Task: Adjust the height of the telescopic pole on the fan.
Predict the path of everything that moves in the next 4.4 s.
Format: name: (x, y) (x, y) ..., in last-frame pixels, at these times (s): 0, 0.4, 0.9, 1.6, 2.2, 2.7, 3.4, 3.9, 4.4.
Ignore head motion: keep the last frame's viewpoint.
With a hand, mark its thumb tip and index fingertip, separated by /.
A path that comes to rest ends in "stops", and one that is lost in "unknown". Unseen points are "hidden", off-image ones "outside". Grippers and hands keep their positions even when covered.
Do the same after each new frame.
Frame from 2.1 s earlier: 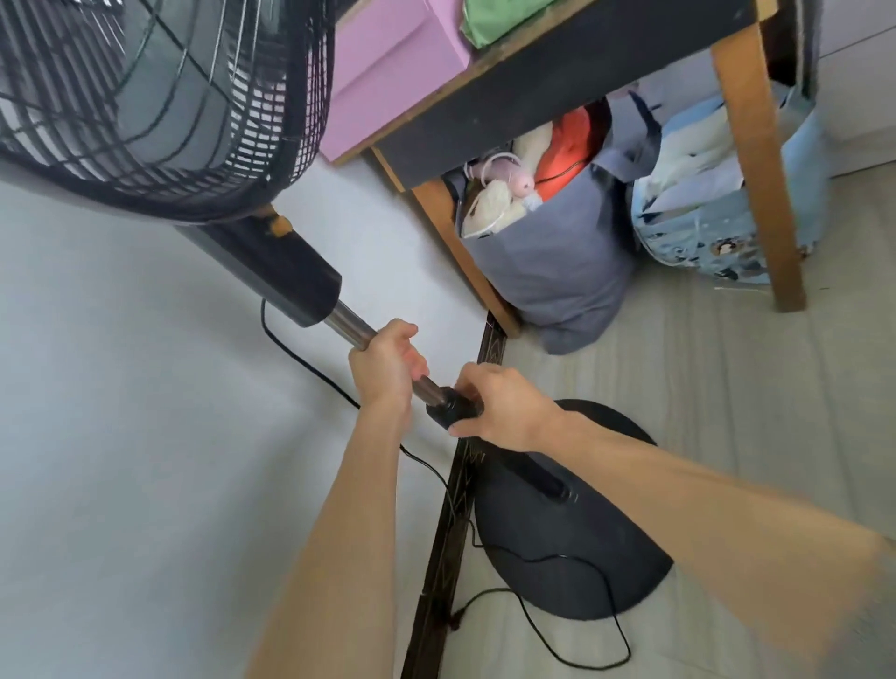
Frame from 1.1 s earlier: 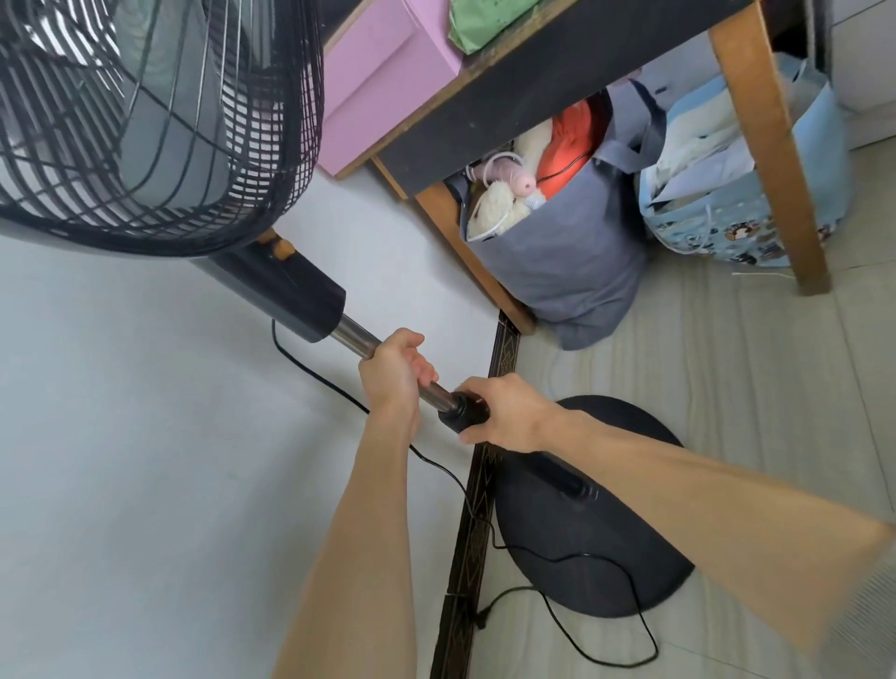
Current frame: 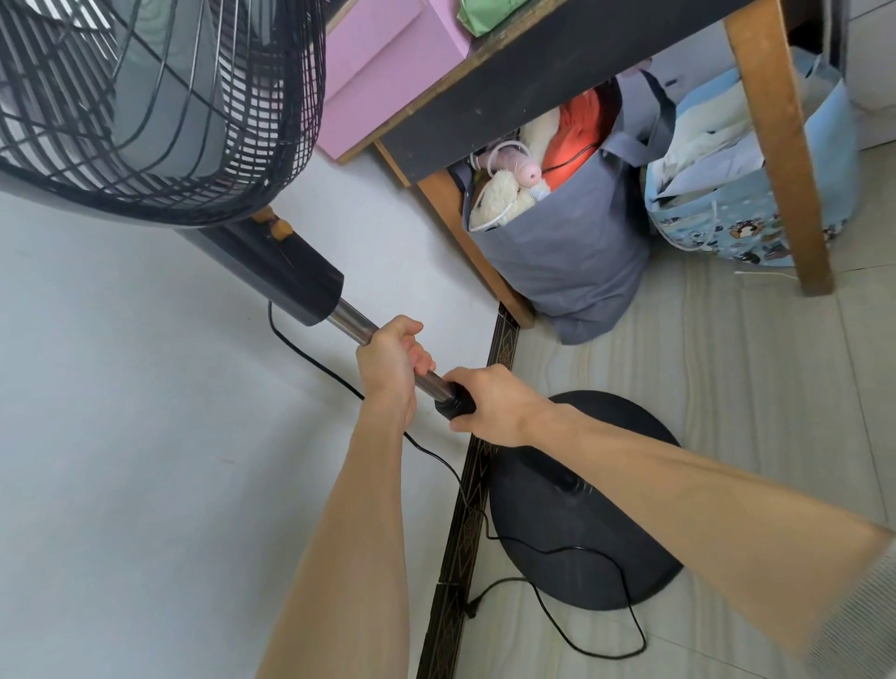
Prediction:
black pedestal fan: (291, 274) (290, 273) (293, 273) (296, 275) (346, 257) (359, 196) (380, 189) (370, 187) (359, 193)
left hand: (420, 331)/(404, 346) (420, 331)/(404, 346) (422, 329)/(407, 342) (420, 331)/(407, 340) (459, 445)/(441, 431) (524, 431)/(513, 428) (518, 424)/(507, 420) (499, 405)/(484, 411) (496, 406)/(480, 411)
right hand: (453, 422)/(446, 391) (456, 418)/(455, 390) (455, 423)/(454, 388) (455, 421)/(458, 390) (502, 401)/(498, 379) (453, 436)/(429, 407) (460, 438)/(444, 407) (455, 427)/(446, 406) (453, 427)/(434, 406)

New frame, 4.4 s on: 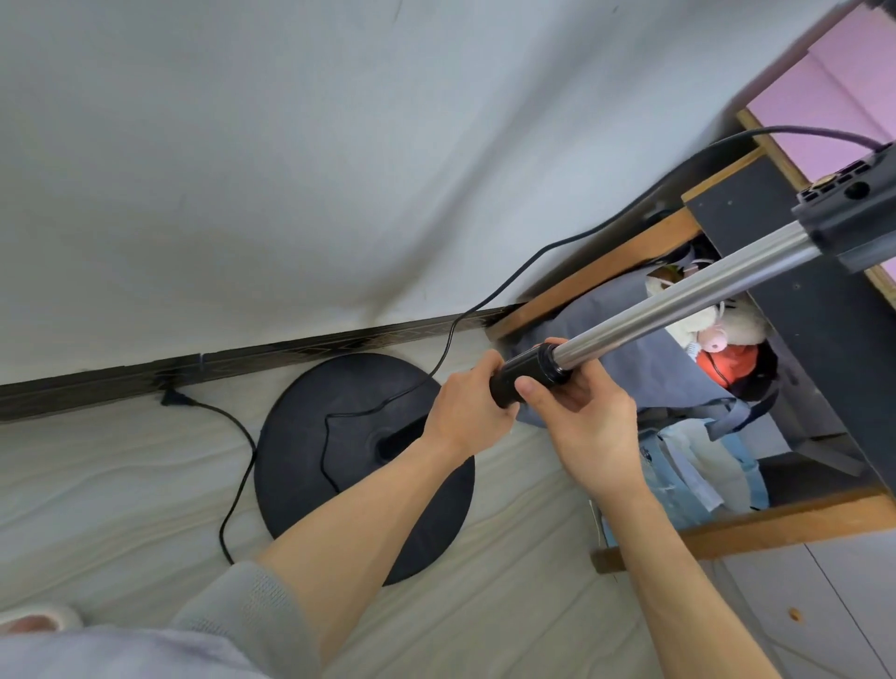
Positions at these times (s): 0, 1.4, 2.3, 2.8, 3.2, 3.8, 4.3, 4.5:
black pedestal fan: (847, 217) (866, 224) (872, 229) (851, 217) (878, 225) (828, 226) (850, 233) (850, 233)
left hand: (512, 396)/(504, 382) (514, 404)/(506, 393) (513, 405)/(509, 388) (508, 397)/(503, 375) (487, 418)/(491, 405) (476, 406)/(468, 388) stops
right hand: (522, 382)/(540, 350) (511, 369)/(552, 380) (514, 359)/(551, 378) (514, 350)/(549, 384) (555, 397)/(578, 410) (518, 370)/(523, 361) (532, 369)/(541, 366) (532, 375)/(535, 363)

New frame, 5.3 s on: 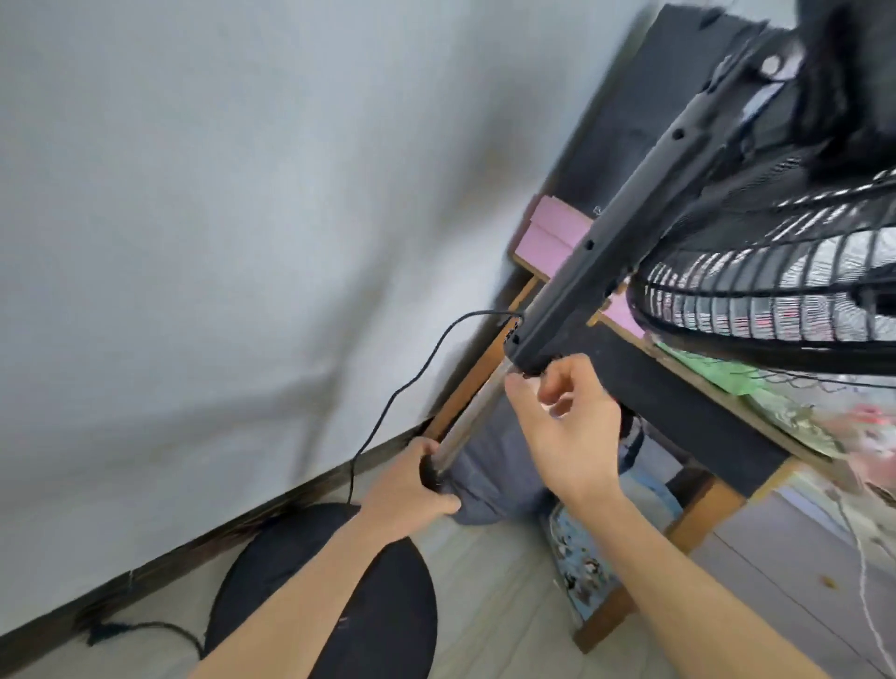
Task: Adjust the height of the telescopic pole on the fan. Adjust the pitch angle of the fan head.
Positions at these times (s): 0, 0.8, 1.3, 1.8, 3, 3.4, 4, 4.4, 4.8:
black pedestal fan: (574, 294) (584, 257) (596, 276) (775, 306) (775, 306) (775, 306) (775, 306) (844, 350) (868, 322)
left hand: (457, 500)/(446, 460) (450, 456)/(449, 432) (439, 510)/(428, 467) (434, 525)/(431, 461) (298, 146)/(323, 160) outside outside outside/(834, 10) outside
right hand: (518, 374)/(548, 397) (508, 323)/(526, 319) (519, 340)/(552, 319) (521, 566)/(513, 511) (347, 51)/(349, 81) unknown

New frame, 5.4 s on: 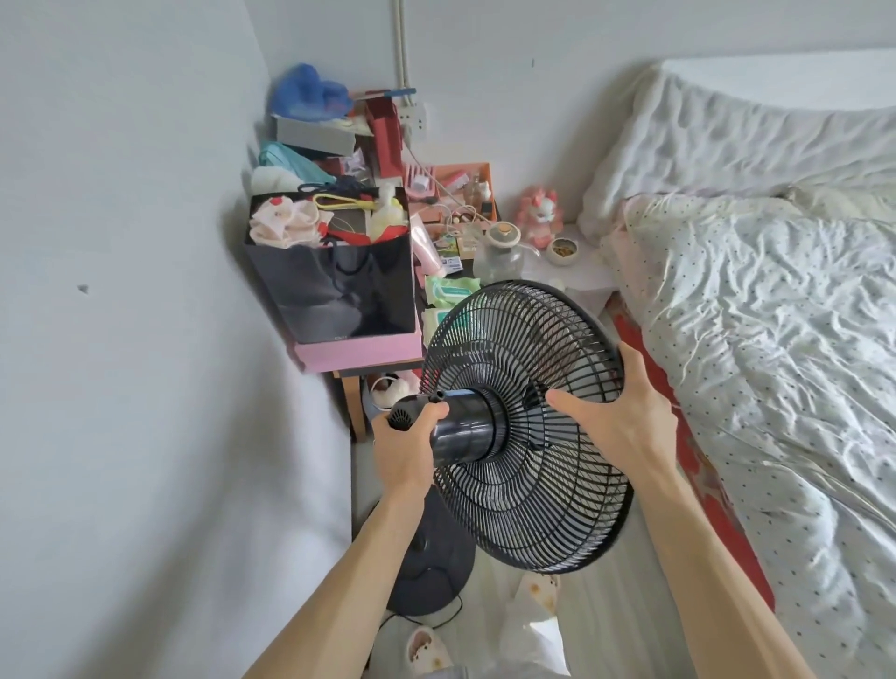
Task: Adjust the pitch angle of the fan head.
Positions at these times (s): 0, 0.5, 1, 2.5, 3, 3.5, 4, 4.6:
black pedestal fan: (497, 426) (495, 427) (503, 415) (488, 412) (486, 404) (492, 413) stops
left hand: (443, 402)/(409, 410) (432, 410)/(404, 411) (430, 416)/(416, 415) (403, 381)/(417, 410) (396, 384)/(407, 412) (406, 378)/(415, 404) (396, 392)/(409, 410) (400, 391)/(406, 407)
right hand: (550, 387)/(613, 339) (539, 389)/(608, 338) (540, 382)/(610, 322) (513, 371)/(581, 305) (497, 363)/(565, 286) (514, 371)/(595, 313) (485, 378)/(554, 292) (505, 381)/(589, 308)

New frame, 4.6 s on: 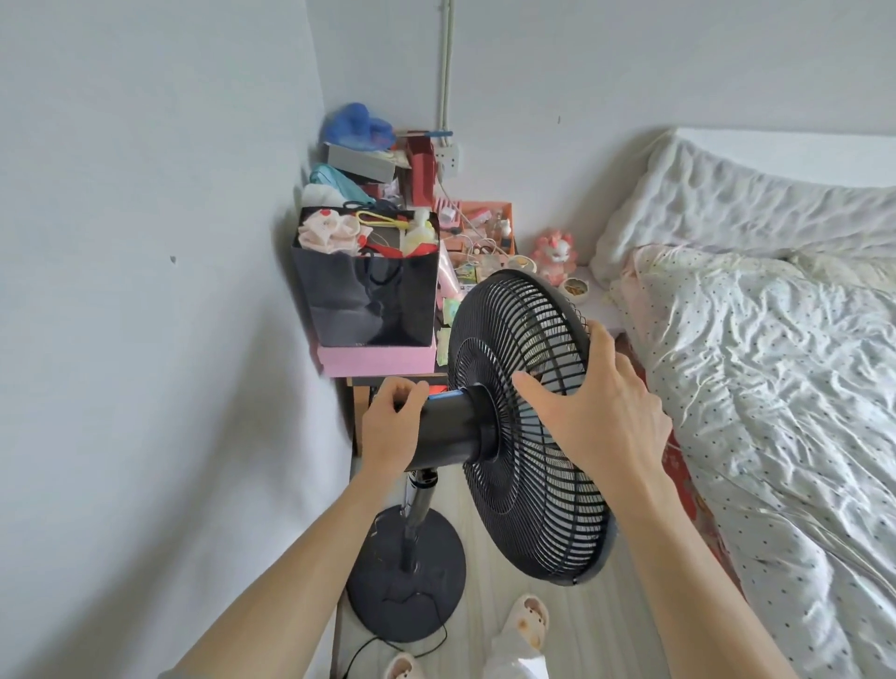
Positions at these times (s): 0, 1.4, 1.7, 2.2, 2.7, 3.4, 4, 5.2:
black pedestal fan: (493, 424) (470, 408) (476, 408) (489, 413) (491, 419) (487, 423) (489, 430) (492, 417)
black power cord with plug: (444, 636) (444, 636) (432, 597) (417, 541) (346, 584) (335, 508) (379, 454) (417, 500)
left hand: (419, 384)/(423, 400) (382, 522)/(373, 494) (406, 524)/(396, 519) (390, 522)/(382, 538) (380, 489)/(382, 520) (407, 462)/(390, 488) (439, 388)/(418, 393) (397, 446)/(410, 447)
right hand: (520, 370)/(596, 316) (375, 409)/(382, 401) (386, 418)/(390, 412) (393, 423)/(400, 417) (401, 432)/(405, 416) (442, 477)/(429, 400) (420, 467)/(438, 386) (428, 424)/(427, 396)

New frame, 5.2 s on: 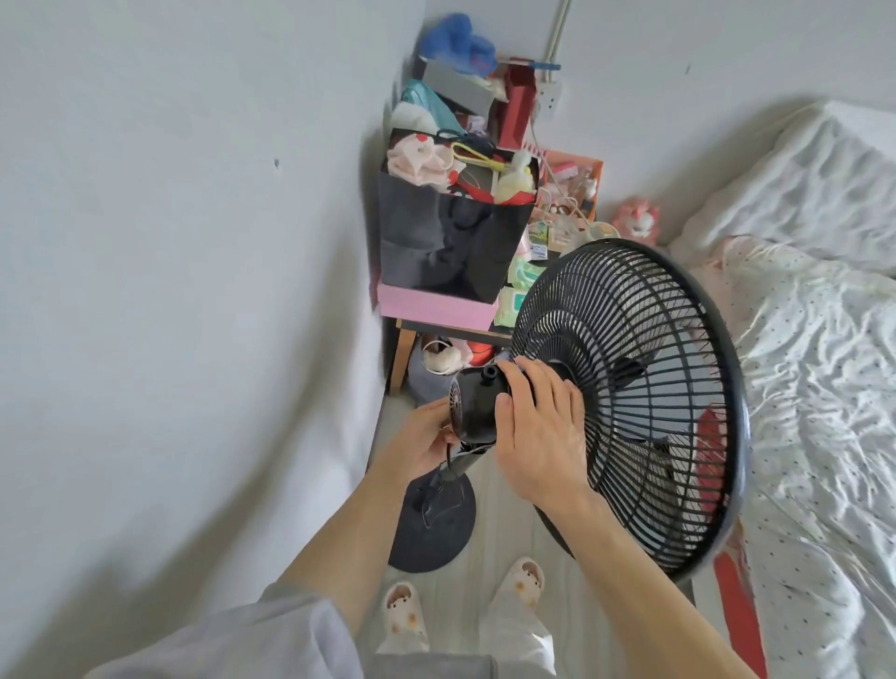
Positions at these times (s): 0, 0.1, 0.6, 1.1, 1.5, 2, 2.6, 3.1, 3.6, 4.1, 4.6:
black pedestal fan: (581, 403) (580, 400) (575, 400) (565, 412) (573, 404) (578, 407) (574, 415) (571, 413) (576, 411) (577, 402) (570, 406)
black power cord with plug: (448, 455) (453, 460) (469, 453) (452, 457) (448, 458) (457, 456) (460, 489) (501, 459) (498, 438) (493, 431) (478, 443)
left hand: (459, 407)/(475, 412) (459, 409)/(477, 407) (470, 440)/(479, 438) (462, 454)/(468, 477) (447, 465)/(458, 494) (483, 466)/(482, 487) (490, 441)/(479, 474) (536, 363)/(509, 382) (522, 350)/(508, 352) (513, 349)/(507, 363) (497, 349)/(493, 363)
right hand: (510, 396)/(509, 366) (512, 390)/(512, 361) (509, 391)/(511, 362) (495, 404)/(497, 371) (503, 392)/(504, 362) (504, 391)/(503, 361) (511, 429)/(525, 360) (522, 437)/(528, 385) (533, 423)/(538, 376) (526, 425)/(534, 368) (516, 426)/(527, 371)

